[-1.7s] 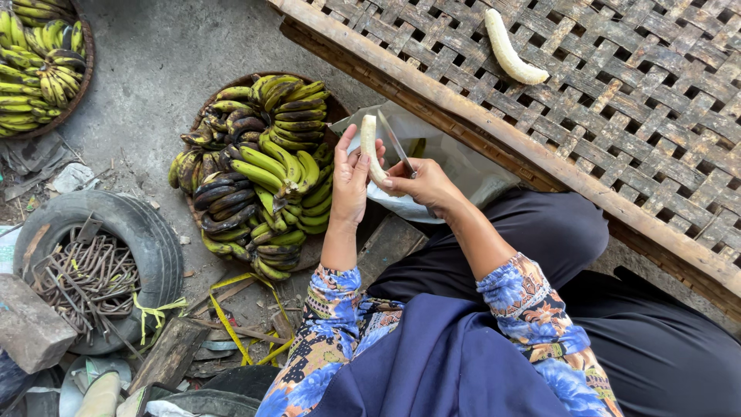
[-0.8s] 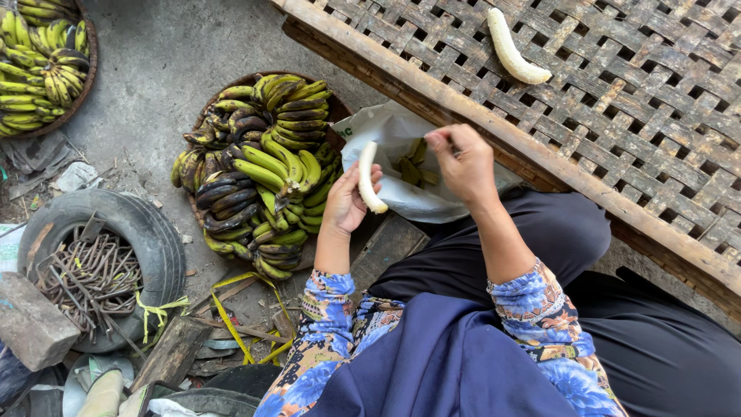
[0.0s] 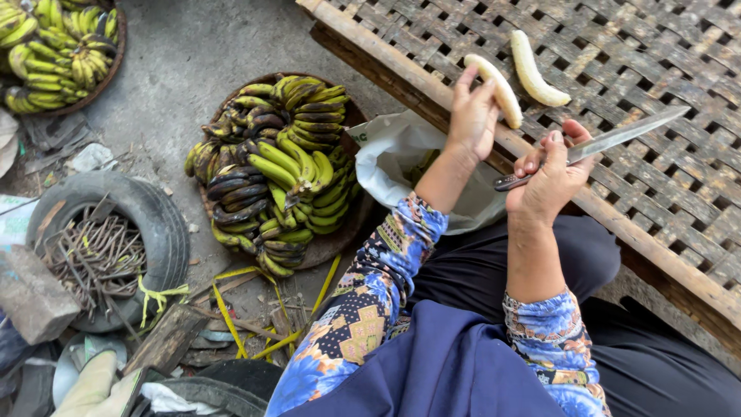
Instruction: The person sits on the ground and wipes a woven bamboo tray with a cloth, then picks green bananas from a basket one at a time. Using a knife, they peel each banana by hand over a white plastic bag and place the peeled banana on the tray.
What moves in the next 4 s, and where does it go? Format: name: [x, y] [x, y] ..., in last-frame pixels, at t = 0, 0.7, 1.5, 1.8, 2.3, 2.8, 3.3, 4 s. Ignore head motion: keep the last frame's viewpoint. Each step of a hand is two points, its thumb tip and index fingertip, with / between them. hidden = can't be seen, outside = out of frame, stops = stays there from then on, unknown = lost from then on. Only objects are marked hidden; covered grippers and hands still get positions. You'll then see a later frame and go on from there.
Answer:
kitchen knife: [596, 146] [531, 142] [516, 141] [473, 142] [438, 142] [428, 167] [432, 164] [425, 157]
peeled banana: [498, 88] [515, 77] stops
banana: hidden [305, 155] [282, 151] [264, 144] [422, 155] [434, 164] [429, 161] [404, 168]
left hand: [490, 75]/[478, 56] [314, 161]/[306, 151] [292, 158]/[274, 144] [293, 163]/[268, 150] [425, 172]/[424, 150] [433, 167]/[431, 136] [426, 169]/[425, 142] [408, 175]/[393, 156]
right hand: [557, 133]/[571, 124] [494, 146]/[512, 131] [487, 148]/[492, 134] [458, 155]/[453, 141] [452, 163]/[450, 131] [442, 181]/[447, 142] [436, 176]/[447, 145] [429, 158]/[423, 167]

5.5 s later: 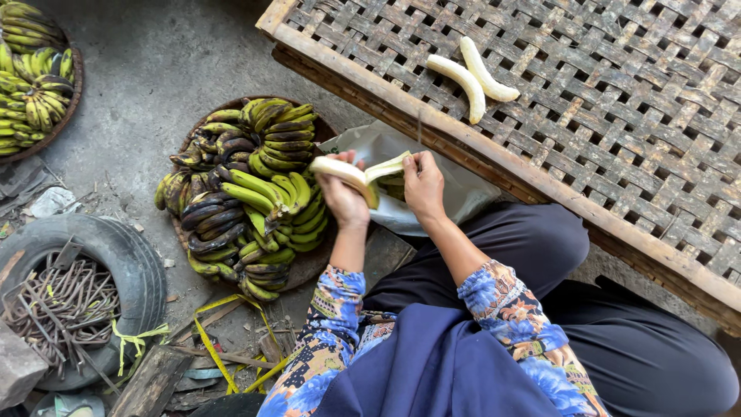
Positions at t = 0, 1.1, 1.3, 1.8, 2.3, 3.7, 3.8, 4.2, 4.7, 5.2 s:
kitchen knife: [419, 141] [412, 145] [411, 153] [443, 135] [399, 184] [394, 202] [401, 194] [433, 156] [453, 152] [543, 145]
banana: [345, 175] [385, 171] [393, 171] [371, 180] [363, 173] [383, 173] [383, 174] [378, 188] [360, 163] [442, 89]
left hand: [325, 168]/[333, 159] [383, 148]/[385, 141] [378, 151]/[390, 146] [375, 175]/[367, 148] [351, 164]/[361, 141] [371, 164]/[394, 159] [371, 164]/[395, 158] [368, 170]/[388, 167] [344, 149]/[356, 145] [404, 122]/[399, 106]
right hand: [406, 156]/[410, 163] [402, 166]/[406, 171] [405, 167]/[411, 166] [424, 154]/[426, 161] [384, 203]/[388, 192] [384, 212]/[381, 203] [388, 204]/[385, 195] [413, 168]/[413, 162] [434, 155]/[443, 138] [503, 141]/[514, 131]

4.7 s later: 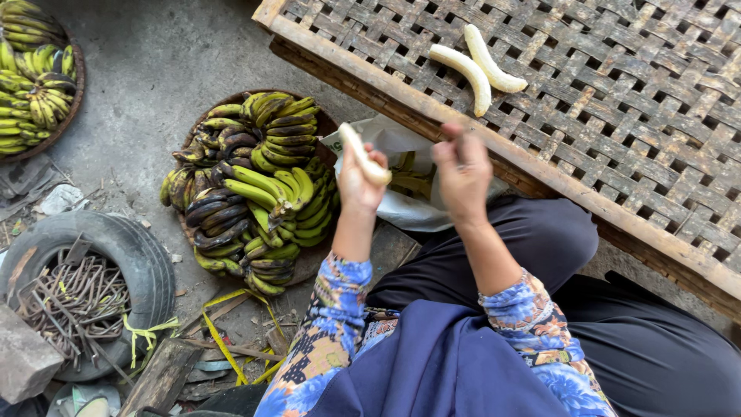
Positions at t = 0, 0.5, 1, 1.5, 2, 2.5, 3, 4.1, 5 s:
kitchen knife: [459, 144] [552, 135] [529, 137] [523, 140] [455, 155] [394, 168] [382, 180] [382, 170] [389, 150]
banana: [362, 156] [446, 78] stops
banana: hidden hidden [249, 177] [264, 193] [279, 167] [377, 188] [378, 176] [383, 175] [330, 183]
left hand: [347, 141]/[359, 137] [407, 113]/[402, 96] [281, 175]/[268, 167] [280, 189]/[257, 184] [295, 195]/[268, 176] [382, 202]/[380, 178] [384, 186]/[373, 158] [384, 185]/[373, 167] [312, 173]/[299, 151]
right hand: [439, 147]/[447, 130] [510, 131]/[522, 121] [491, 137]/[499, 129] [486, 141]/[490, 136] [423, 161]/[416, 145] [406, 181]/[395, 153] [397, 191]/[389, 160] [394, 175]/[390, 169] [391, 160]/[404, 149]

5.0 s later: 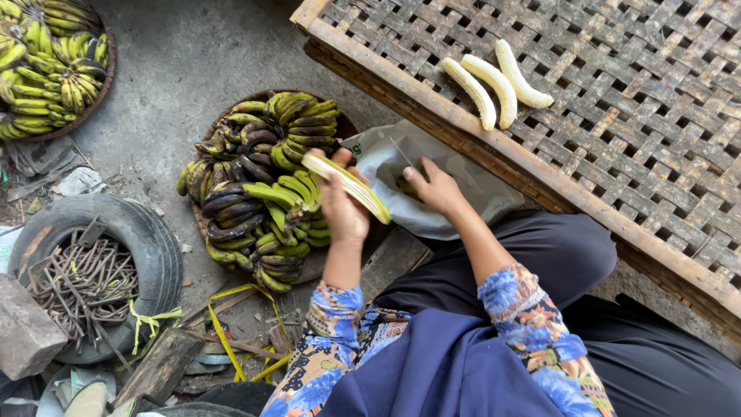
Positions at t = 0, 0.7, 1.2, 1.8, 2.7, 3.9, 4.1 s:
kitchen knife: [406, 159] [423, 150] [434, 154] [425, 152] hidden [414, 185] [416, 174]
banana: [348, 185] [408, 190] [322, 176] [384, 178] [404, 177] [381, 177] [379, 178]
left hand: [332, 174]/[320, 152] [394, 179]/[406, 165] [295, 182]/[296, 157] [362, 159]/[365, 150] [388, 168]/[396, 157] [354, 167]/[376, 153] [354, 174]/[372, 155]
right hand: [408, 168]/[421, 158] [417, 163]/[419, 167] [435, 171]/[443, 171] [416, 175]/[417, 173] [419, 177]/[422, 177] [411, 207]/[412, 196] [411, 199]/[415, 193]

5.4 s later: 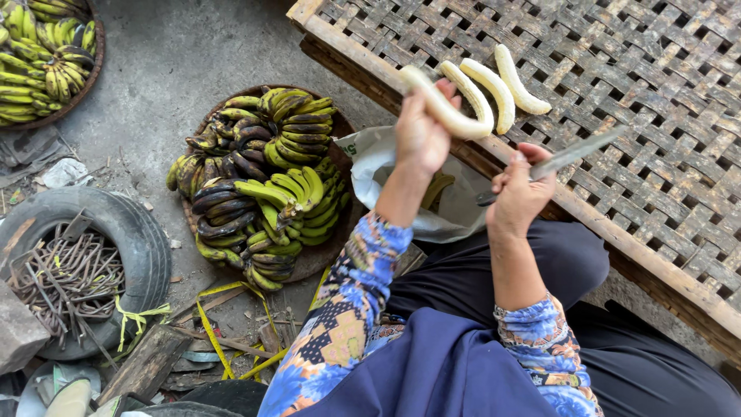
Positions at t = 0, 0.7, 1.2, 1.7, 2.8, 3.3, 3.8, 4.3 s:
kitchen knife: [556, 162] [553, 162] [542, 160] [529, 162] [399, 194] [394, 201] [385, 194] [411, 175]
banana: [441, 107] [484, 85] stops
banana: hidden [251, 189] [256, 192] [265, 197] [384, 176] [387, 181] [390, 182] [386, 209]
left hand: [418, 90]/[426, 82] [278, 176]/[275, 161] [293, 194]/[300, 192] [281, 209]/[269, 194] [357, 156]/[374, 157] [366, 159]/[390, 162] [369, 163]/[391, 162] [384, 173]/[401, 174]
right hand: [516, 152]/[522, 149] [514, 155]/[519, 153] [504, 155]/[509, 152] [491, 160]/[496, 155] [402, 207]/[404, 165] [401, 213]/[397, 173] [398, 207]/[404, 182] [422, 190]/[426, 167]

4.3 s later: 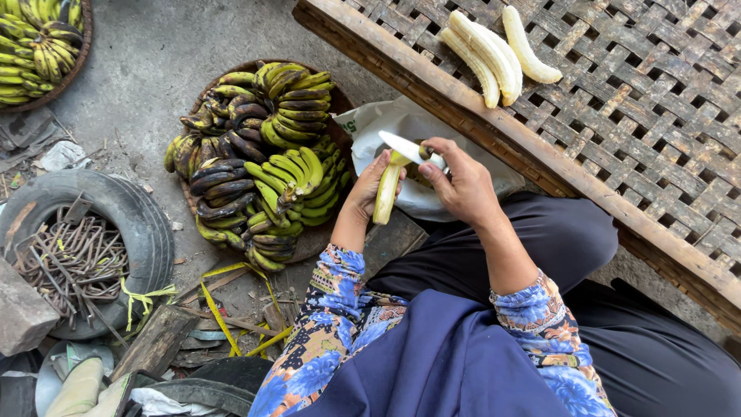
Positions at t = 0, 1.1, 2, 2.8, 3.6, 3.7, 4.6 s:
kitchen knife: [412, 152] [438, 131] [446, 140] [545, 38] [590, 51] [594, 50] [429, 162]
banana: [388, 188] [412, 177] [417, 168] [518, 40] [523, 48] stops
banana: hidden hidden hidden hidden [308, 157] [304, 160] [418, 169]
left hand: [385, 151]/[403, 152] [397, 156]/[414, 152] [399, 143]/[396, 136] [421, 141]/[407, 120] [320, 164]/[317, 142] [315, 162]/[306, 138] [428, 169]/[422, 143]
right hand: [423, 167]/[428, 143] [428, 150]/[427, 150] [430, 149]/[427, 150] [515, 70]/[535, 52] [564, 78]/[572, 67] [563, 78]/[571, 66] [443, 177]/[442, 139]

